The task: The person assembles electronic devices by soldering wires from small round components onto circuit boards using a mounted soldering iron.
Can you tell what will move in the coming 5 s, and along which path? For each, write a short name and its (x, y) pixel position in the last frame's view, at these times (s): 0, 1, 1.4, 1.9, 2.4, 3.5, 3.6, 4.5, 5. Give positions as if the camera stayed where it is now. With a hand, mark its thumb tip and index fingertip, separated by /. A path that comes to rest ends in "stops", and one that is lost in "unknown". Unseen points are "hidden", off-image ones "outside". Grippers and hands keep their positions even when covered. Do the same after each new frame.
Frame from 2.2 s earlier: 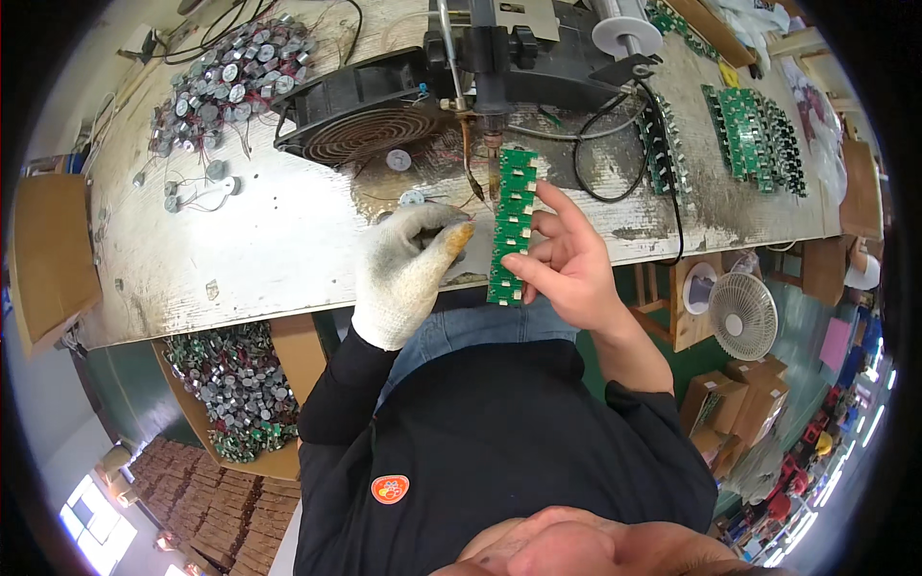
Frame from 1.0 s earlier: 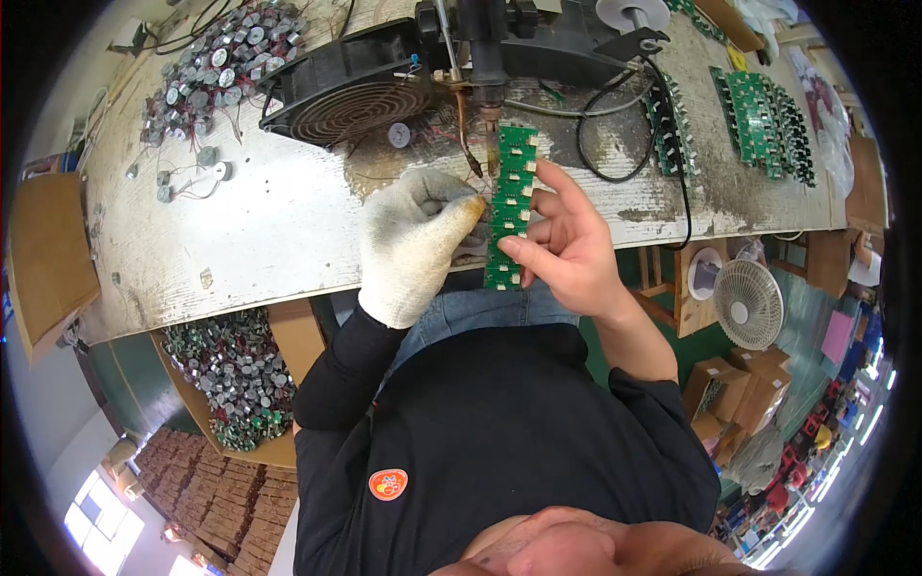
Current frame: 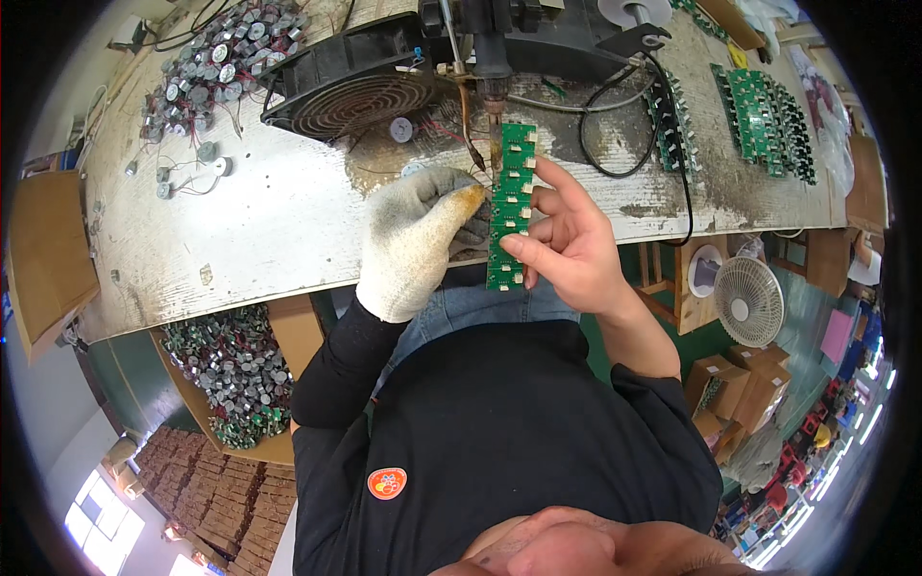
green circuit board strip: (513, 207) (525, 195) (525, 187) (519, 188) stops
left hand: (468, 191)/(482, 189) (382, 217)/(354, 182) (247, 159)/(223, 162) (241, 208)/(231, 204) (378, 212)/(376, 194) (472, 200)/(474, 201) stops
right hand: (513, 244)/(524, 160) (522, 227)/(544, 154) (526, 215)/(541, 146) (518, 217)/(533, 146) (514, 232)/(537, 146) (513, 247)/(532, 149) stops

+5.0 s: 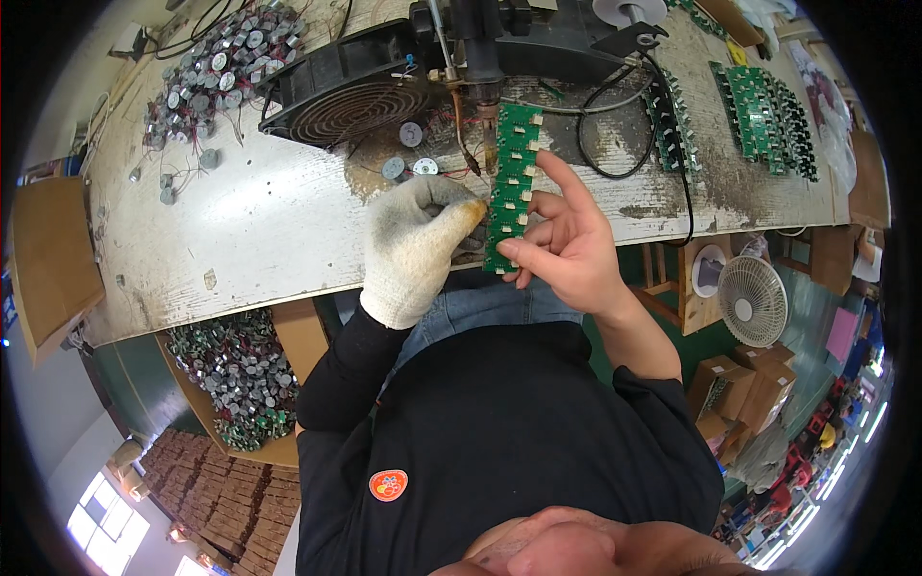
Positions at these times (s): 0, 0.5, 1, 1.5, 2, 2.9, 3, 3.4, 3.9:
green circuit board strip: (511, 187) (511, 188) (512, 189) (526, 171) (526, 170) (529, 170) (528, 171) (511, 169) (509, 166)
left hand: (472, 204)/(474, 207) (476, 198)/(476, 200) (475, 200)/(477, 207) (337, 196)/(315, 180) (239, 149)/(221, 159) (278, 198)/(281, 180) (309, 200)/(313, 183) (455, 224)/(454, 219) (465, 207)/(467, 211)
right hand: (512, 250)/(533, 152) (510, 248)/(532, 149) (512, 250)/(532, 152) (522, 226)/(546, 142) (522, 217)/(544, 138) (523, 222)/(546, 140) (523, 225)/(547, 141) (513, 235)/(529, 144) (513, 231)/(524, 146)

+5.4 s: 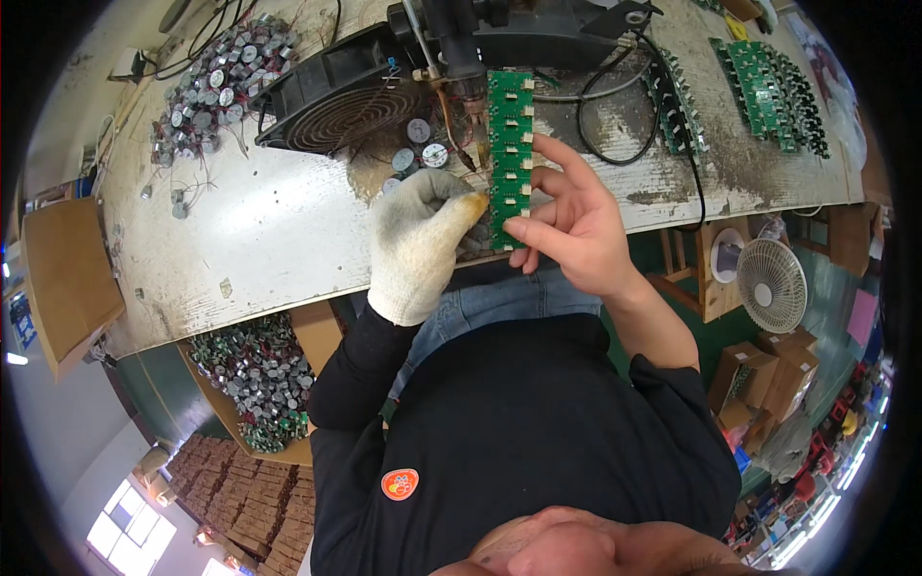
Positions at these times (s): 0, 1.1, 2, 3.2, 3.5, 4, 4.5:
green circuit board strip: (511, 160) (509, 156) (535, 142) (520, 148) (515, 143) (521, 131) (521, 128)
left hand: (474, 194)/(474, 202) (445, 247)/(421, 207) (235, 134)/(219, 148) (430, 210)/(437, 206) (461, 194)/(465, 198) (468, 192)/(469, 194) (472, 186)/(476, 193)
right hand: (517, 229)/(526, 138) (516, 223)/(524, 136) (531, 195)/(545, 125) (521, 213)/(532, 129) (519, 212)/(530, 124) (523, 198)/(536, 114) (523, 197)/(537, 108)

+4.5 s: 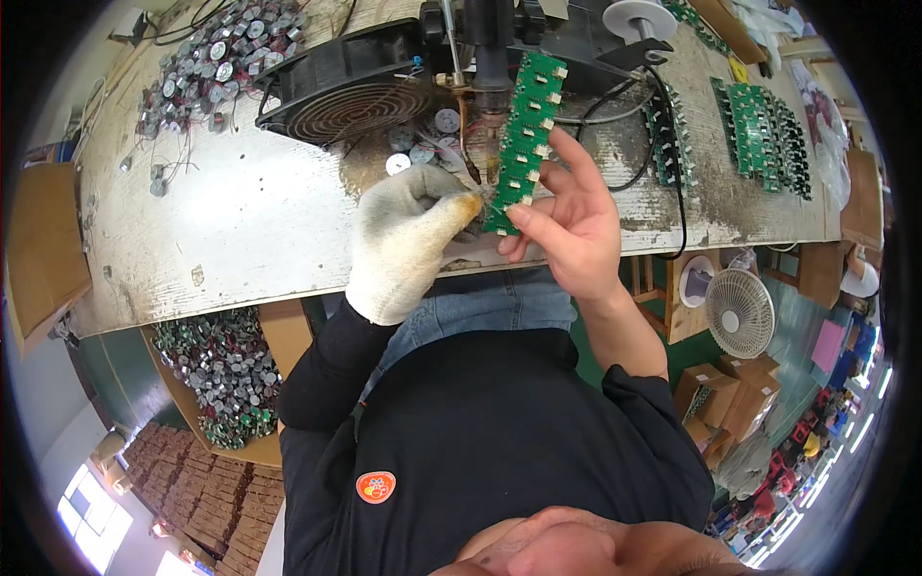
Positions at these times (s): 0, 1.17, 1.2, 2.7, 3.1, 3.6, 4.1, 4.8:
green circuit board strip: (526, 144) (525, 151) (525, 150) (518, 147) (524, 150) (513, 150) (523, 138) (532, 122)
round silver wired component: (157, 187) (157, 187) (157, 187) (205, 220) (247, 205) hidden hidden hidden
left hand: (470, 196)/(471, 203) (476, 204)/(473, 209) (476, 204)/(474, 209) (196, 213)/(196, 205) (224, 209)/(222, 193) (413, 219)/(415, 217) (455, 208)/(454, 207) (453, 192)/(458, 190)
right hand: (519, 213)/(543, 127) (521, 219)/(541, 132) (522, 219)/(542, 131) (514, 208)/(530, 135) (520, 211)/(537, 139) (511, 213)/(532, 135) (516, 205)/(541, 126) (526, 189)/(550, 109)

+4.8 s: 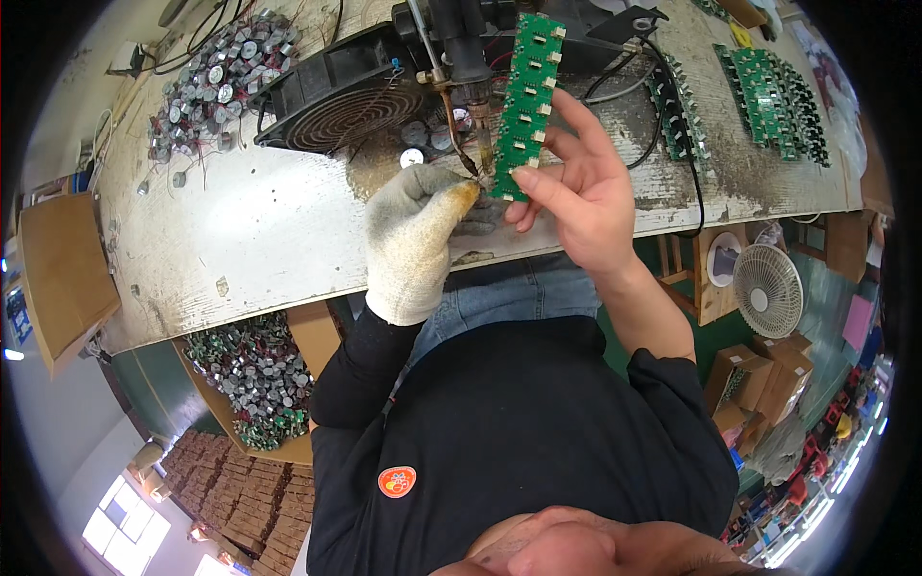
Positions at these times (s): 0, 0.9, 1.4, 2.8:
green circuit board strip: (527, 108) (523, 119) (523, 114) (503, 331)
left hand: (456, 186)/(462, 184) (469, 196)/(468, 199) (472, 191)/(472, 197) (539, 338)/(517, 317)
right hand: (528, 177)/(545, 93) (525, 189)/(542, 102) (526, 184)/(541, 97) (613, 298)/(619, 252)

